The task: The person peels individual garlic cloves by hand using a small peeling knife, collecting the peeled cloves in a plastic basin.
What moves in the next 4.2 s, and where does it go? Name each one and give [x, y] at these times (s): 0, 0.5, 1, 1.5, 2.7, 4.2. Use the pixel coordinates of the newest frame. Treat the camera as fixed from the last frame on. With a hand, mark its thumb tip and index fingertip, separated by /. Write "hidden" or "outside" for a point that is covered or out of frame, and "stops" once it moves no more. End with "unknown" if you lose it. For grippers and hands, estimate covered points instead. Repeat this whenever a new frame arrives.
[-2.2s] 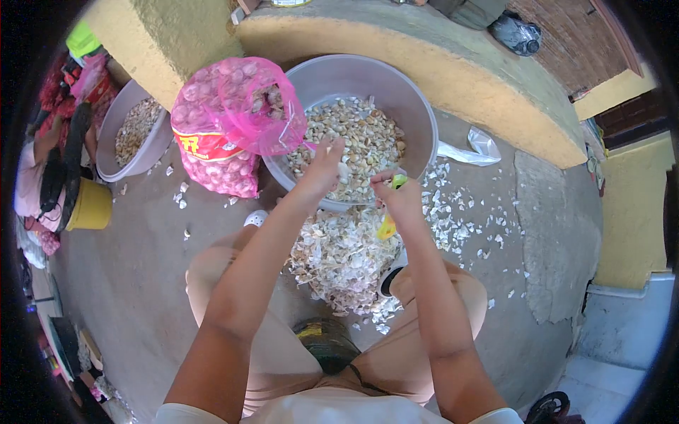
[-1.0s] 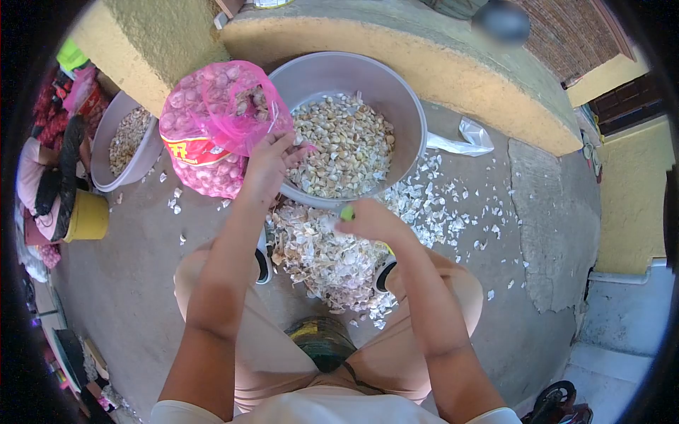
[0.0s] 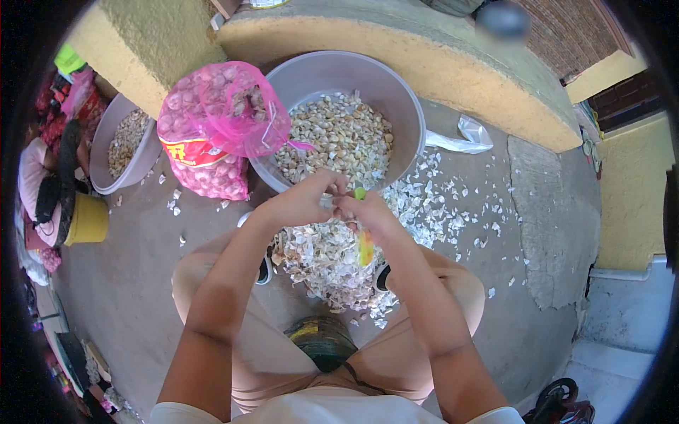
small yellow-green knife: [364, 229] [364, 221] [373, 215] [361, 220] [362, 212] [354, 218]
garlic bulb: [337, 198] [333, 192] [353, 194] [342, 192] [335, 183] [343, 180]
left hand: [328, 213]/[339, 193] [332, 199]/[325, 196] [312, 194]/[309, 189] [342, 198]/[338, 179] [342, 171]/[339, 201] [334, 163]/[332, 192]
right hand: [337, 201]/[336, 207] [337, 191]/[335, 196] [348, 181]/[350, 177] [347, 177]/[343, 185] [335, 188]/[339, 161] [333, 189]/[336, 170]

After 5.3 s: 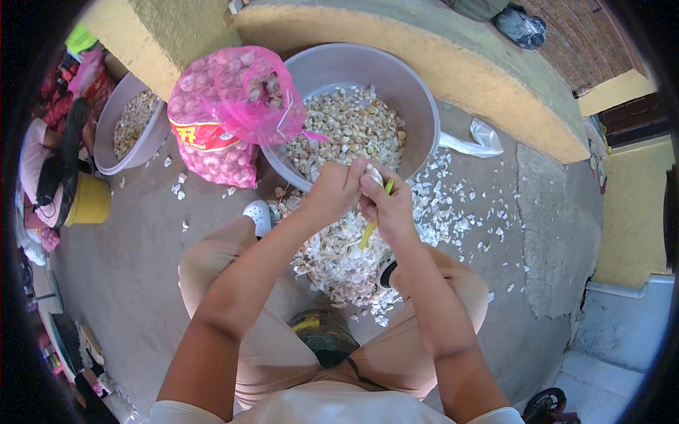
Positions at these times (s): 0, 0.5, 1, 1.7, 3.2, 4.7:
small yellow-green knife: [376, 215] [377, 215] [385, 223] [383, 226] [394, 219] [396, 222]
garlic bulb: [371, 176] [375, 172] [380, 177] [367, 194] [383, 184] [385, 187]
left hand: [360, 161]/[355, 190] [345, 143]/[351, 175] [349, 240]/[344, 226] [361, 184]/[360, 195] [340, 178]/[342, 175] [344, 191]/[340, 189]
right hand: [363, 178]/[359, 164] [376, 167]/[365, 161] [387, 167]/[379, 174] [355, 198]/[360, 189] [382, 181]/[377, 170] [392, 178]/[379, 177]

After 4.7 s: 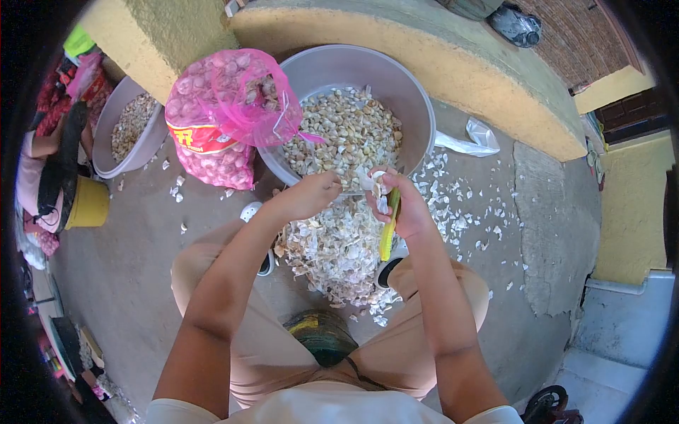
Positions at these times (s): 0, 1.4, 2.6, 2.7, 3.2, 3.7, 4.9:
small yellow-green knife: [390, 220] [380, 223] [378, 221] [379, 221] [380, 221] [376, 225] [375, 211]
garlic bulb: [379, 185] [369, 181] [363, 182] [362, 182] [364, 181] [362, 181] [352, 184]
left hand: [339, 191]/[335, 189] [369, 186]/[367, 184] [357, 193]/[352, 173] [355, 192]/[349, 173] [362, 194]/[349, 183] [358, 176]/[347, 177] [354, 173]/[352, 187]
right hand: [386, 176]/[373, 176] [380, 169]/[366, 177] [368, 173]/[362, 174] [367, 173]/[362, 175] [372, 171]/[369, 182] [375, 168]/[363, 182] [344, 194]/[358, 181]

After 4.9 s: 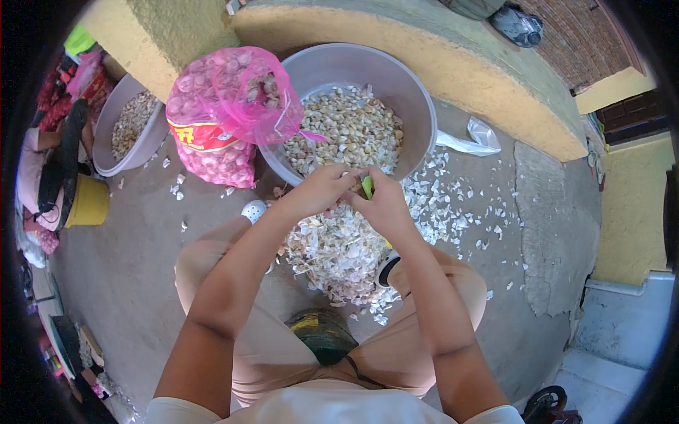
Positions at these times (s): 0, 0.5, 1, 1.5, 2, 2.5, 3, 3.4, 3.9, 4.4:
small yellow-green knife: [377, 210] [376, 204] [371, 204] [370, 200] [378, 214] [379, 210] [372, 205] [370, 208] [373, 215] [378, 224]
garlic bulb: [354, 182] [354, 177] [349, 168] [345, 162] [332, 160] [351, 176] [348, 178] [340, 182] [347, 172] [320, 160]
left hand: [356, 171]/[354, 185] [348, 161]/[359, 179] [337, 152]/[352, 170] [330, 147]/[342, 163] [322, 142]/[333, 156] [340, 158]/[351, 171] [335, 160]/[348, 179] [329, 162]/[347, 182] [334, 153]/[348, 169] [313, 137]/[319, 148]
right hand: [346, 193]/[360, 180] [358, 178]/[361, 168] [344, 174]/[353, 161] [347, 172]/[355, 164] [344, 208]/[348, 197] [347, 178]/[356, 167] [343, 181]/[349, 172] [345, 183]/[345, 171] [350, 178]/[351, 168] [352, 203]/[350, 200]

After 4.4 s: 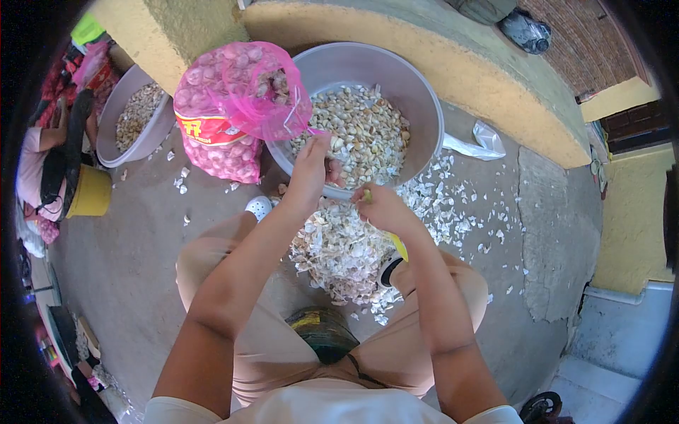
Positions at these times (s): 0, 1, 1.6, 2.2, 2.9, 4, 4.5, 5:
small yellow-green knife: [386, 224] [365, 240] [379, 200] [383, 203] [378, 216] [381, 205] [368, 210] [370, 209]
garlic bulb: [332, 157] [333, 158] [359, 172] [359, 176] [323, 145] [359, 183] [356, 169] [361, 173]
left hand: [327, 134]/[332, 145] [327, 133]/[336, 149] [350, 150]/[361, 173] [345, 151]/[365, 174] [310, 130]/[326, 144] [347, 157]/[362, 190] [363, 164]/[352, 166] [352, 152]/[358, 169]
right hand: [361, 202]/[359, 198] [344, 235]/[337, 231] [349, 178]/[358, 162] [367, 167]/[363, 164] [365, 178]/[358, 173] [356, 179]/[366, 177] [363, 164]/[362, 167] [369, 160]/[373, 167]

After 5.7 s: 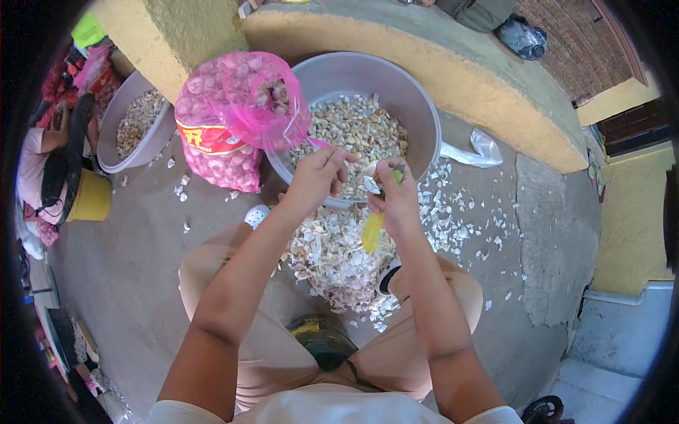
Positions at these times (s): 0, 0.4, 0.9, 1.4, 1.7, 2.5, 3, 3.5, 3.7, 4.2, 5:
small yellow-green knife: [382, 214] [381, 216] [380, 217] [381, 217] [378, 222] [379, 216] [372, 210] [387, 209] [401, 216] [401, 227] [388, 230]
garlic bulb: [372, 179] [370, 179] [368, 181] [369, 182] [372, 182] [372, 184] [368, 182] [384, 179] [393, 187] [393, 194] [391, 195]
left hand: [345, 153]/[352, 159] [370, 175]/[357, 168] [370, 188]/[364, 180] [375, 182]/[367, 175] [379, 188]/[366, 180] [372, 172]/[372, 179] [360, 158]/[365, 166] [343, 166]/[340, 167] [331, 213]/[329, 212] [394, 197]/[390, 184] [399, 196]/[380, 195]
right hand: [381, 164]/[382, 166] [372, 170]/[374, 174] [372, 169]/[372, 179] [375, 169]/[376, 179] [374, 167]/[372, 176] [382, 163]/[384, 176] [381, 161]/[379, 169] [395, 157]/[391, 164] [399, 165]/[397, 172] [399, 178]/[394, 187] [398, 176]/[393, 188]

